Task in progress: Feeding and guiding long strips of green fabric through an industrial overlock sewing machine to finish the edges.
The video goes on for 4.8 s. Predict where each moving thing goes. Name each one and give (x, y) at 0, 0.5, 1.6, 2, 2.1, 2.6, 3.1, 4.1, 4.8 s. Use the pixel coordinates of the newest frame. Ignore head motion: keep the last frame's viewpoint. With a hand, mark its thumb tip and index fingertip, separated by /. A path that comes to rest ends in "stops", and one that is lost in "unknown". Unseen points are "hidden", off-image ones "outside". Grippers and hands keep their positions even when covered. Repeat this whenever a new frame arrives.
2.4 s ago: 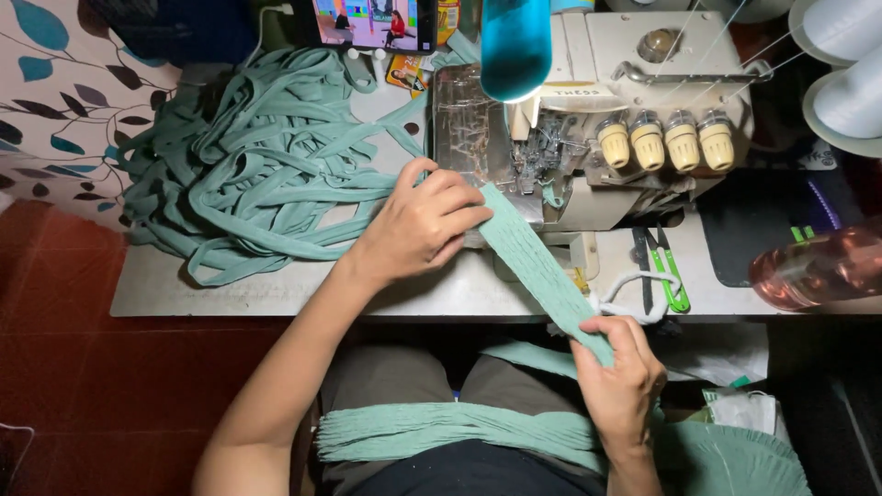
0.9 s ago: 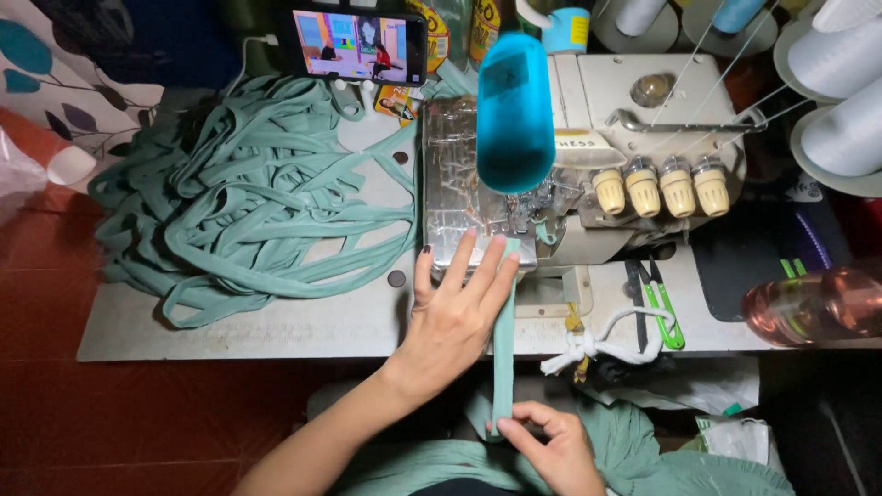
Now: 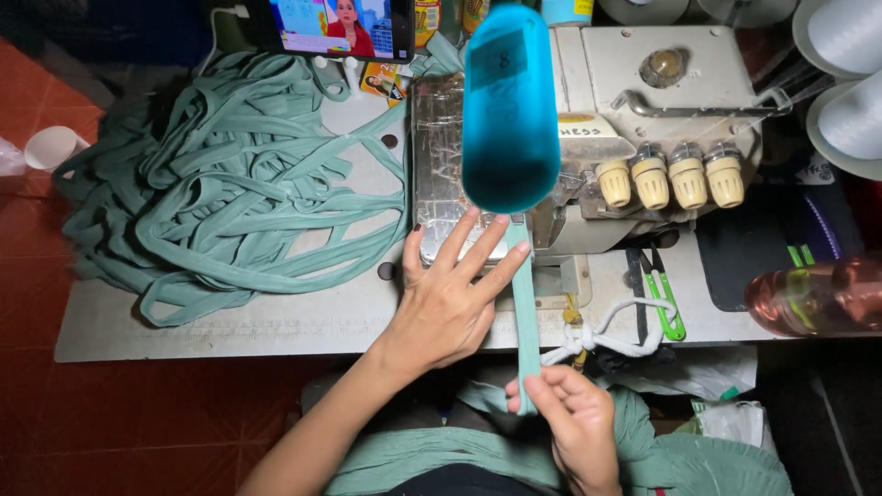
green fabric strip: (526, 331) (513, 309) (519, 320) (521, 323) (522, 343) (514, 344) (514, 332) (526, 332) (520, 275)
left hand: (485, 298)/(522, 248) (482, 298)/(516, 254) (430, 436)/(443, 415) (450, 466)/(462, 438) (465, 466)/(475, 439) (496, 482)/(503, 453) (499, 485)/(496, 435) (484, 263)/(519, 248) (483, 273)/(522, 256)
right hand: (528, 379)/(518, 385) (520, 286)/(512, 287) unknown

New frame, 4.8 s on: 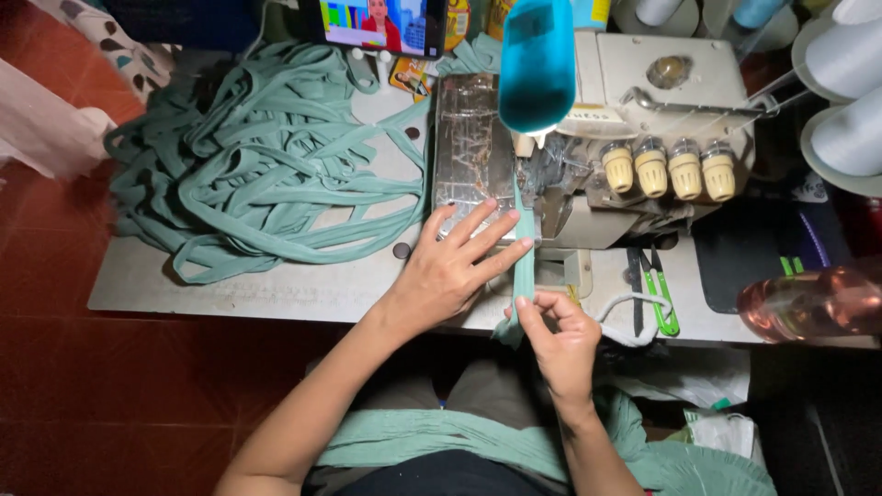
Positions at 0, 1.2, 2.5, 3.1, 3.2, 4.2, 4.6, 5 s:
green fabric strip: (524, 262) (524, 315) (517, 328) (541, 364) (535, 346) (526, 272) (524, 236) (527, 211)
left hand: (490, 257)/(528, 241) (481, 432)/(490, 396) (488, 459)/(475, 394) (466, 261)/(526, 247) (473, 239)/(528, 231) (486, 242)/(526, 232) (502, 248)/(525, 234) (488, 240)/(522, 224)
right hand: (522, 299)/(517, 307) (509, 439)/(513, 429) (494, 461)/(504, 434) outside outside (517, 346)/(519, 331) (516, 281)/(532, 253) (530, 239)/(529, 222)

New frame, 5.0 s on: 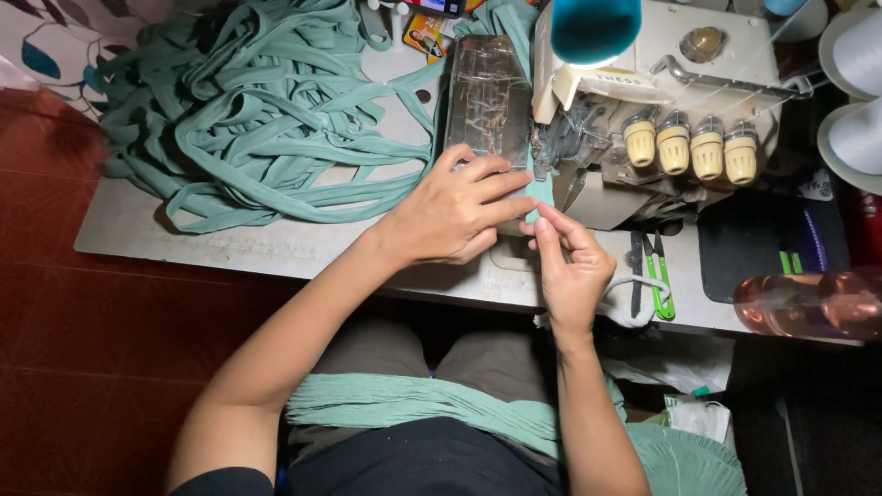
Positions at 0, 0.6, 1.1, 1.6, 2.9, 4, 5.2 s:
green fabric strip: (539, 190) (512, 13) (512, 13) (503, 6) (442, 127) stops
green fabric strip: hidden hidden hidden hidden hidden (368, 406) (424, 378)
pink translucent water bottle: (813, 306) (812, 305) (838, 248) (815, 252) stops
left hand: (497, 216)/(534, 202) (528, 219)/(558, 177) (504, 114)/(520, 61) (500, 139)/(517, 126) (352, 175)/(334, 171) (349, 412)/(340, 404) (213, 319)/(217, 301)
right hand: (539, 219)/(540, 201) (793, 286)/(881, 346) (805, 240)/outside (564, 189)/(576, 178) (599, 294)/(605, 294) (377, 428)/(378, 409) (640, 431)/(631, 434)

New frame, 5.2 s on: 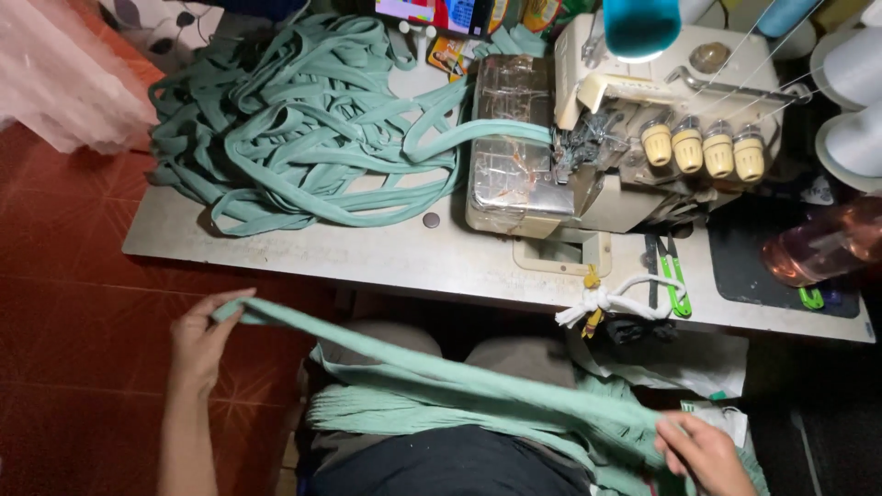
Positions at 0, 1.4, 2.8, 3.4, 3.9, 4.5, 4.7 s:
green fabric strip: (448, 369) (517, 287) (596, 274) (597, 291) (550, 298) (534, 290) (542, 286)
left hand: (249, 310)/(253, 294) (487, 252)/(522, 246) (505, 203)/(507, 194) (517, 184)/(527, 175) (509, 206)/(520, 192) (552, 214)/(562, 182) (557, 210)/(565, 177)
right hand: (658, 423)/(649, 426) (506, 309)/(501, 299) (651, 340)/(656, 346) (651, 351)/(648, 360) (573, 373)/(574, 348) (514, 358)/(507, 353) (525, 363)/(514, 359)

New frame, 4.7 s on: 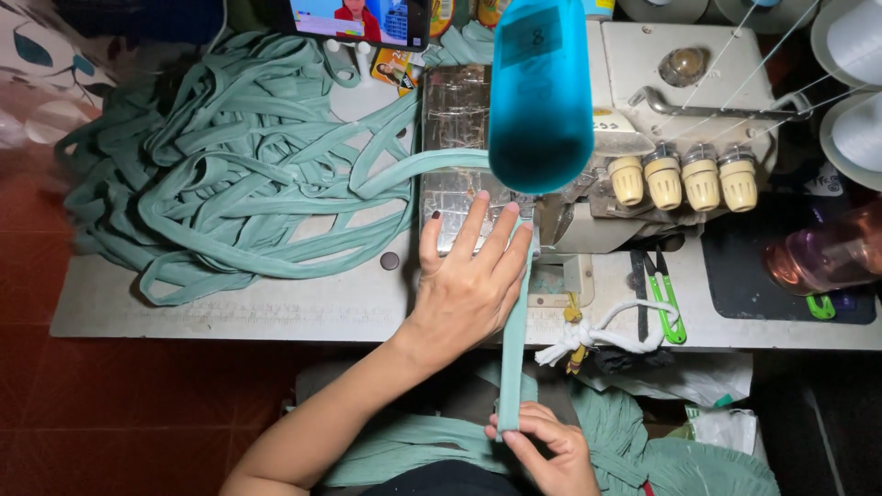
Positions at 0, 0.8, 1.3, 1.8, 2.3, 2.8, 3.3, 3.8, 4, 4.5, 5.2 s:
green fabric strip: (513, 351) (522, 330) (526, 282) (527, 301) (509, 347) (508, 356) (512, 353) (529, 398) (544, 399) (516, 359) (526, 305)
left hand: (520, 266)/(526, 229) (496, 293)/(524, 249) (503, 303)/(534, 257) (494, 314)/(536, 268) (470, 469)/(482, 440) outside/(490, 464) (481, 491)/(487, 443) (446, 404)/(474, 370) (462, 287)/(517, 262) (464, 256)/(538, 250) (483, 272)/(524, 241)
right hand: (503, 432)/(490, 427) (520, 391)/(506, 383) (521, 307)/(514, 303) (529, 315)/(513, 303) (486, 469)/(486, 461) outside outside/(506, 479) outside outside (495, 475)/(488, 482) (522, 371)/(519, 376)

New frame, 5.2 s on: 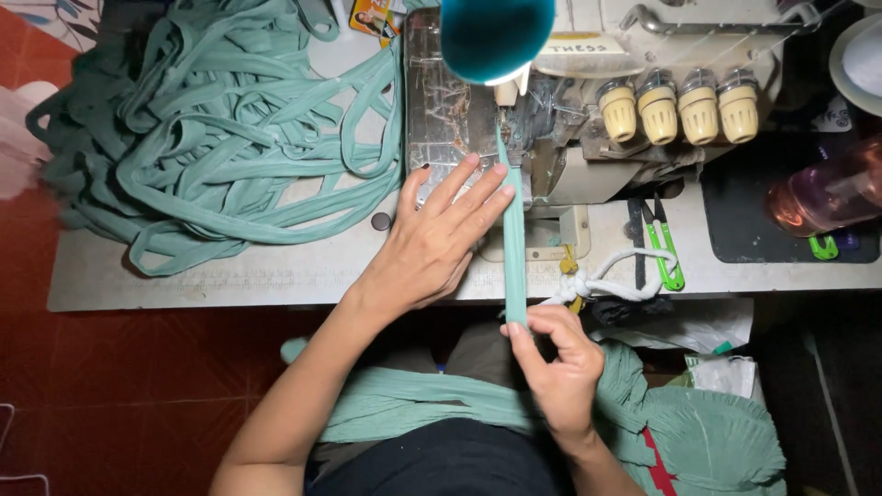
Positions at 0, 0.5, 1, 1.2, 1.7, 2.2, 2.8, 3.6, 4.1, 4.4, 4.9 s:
green fabric strip: (514, 255) (515, 229) (514, 209) (518, 256) (517, 239) (517, 239) (517, 239) (519, 267) (518, 276) (518, 266) (515, 275)
green fabric strip: (390, 391) (390, 391) (390, 391) (489, 384) (472, 390) (430, 433) outside outside hidden hidden hidden
left hand: (470, 225)/(509, 189) (483, 230)/(525, 197) (497, 262)/(526, 261) (471, 361)/(492, 343) (418, 385)/(420, 373) (289, 470)/(296, 464) (454, 409)/(472, 397) unknown
right hand: (512, 322)/(510, 327) (514, 246)/(505, 244) (513, 243)/(505, 240) (525, 304)/(517, 313) (532, 409)/(525, 399) (608, 428)/(580, 377) (516, 296)/(551, 269) (517, 369)/(523, 364) (508, 385)/(511, 387) (502, 383)/(508, 364) (506, 374)/(506, 390)

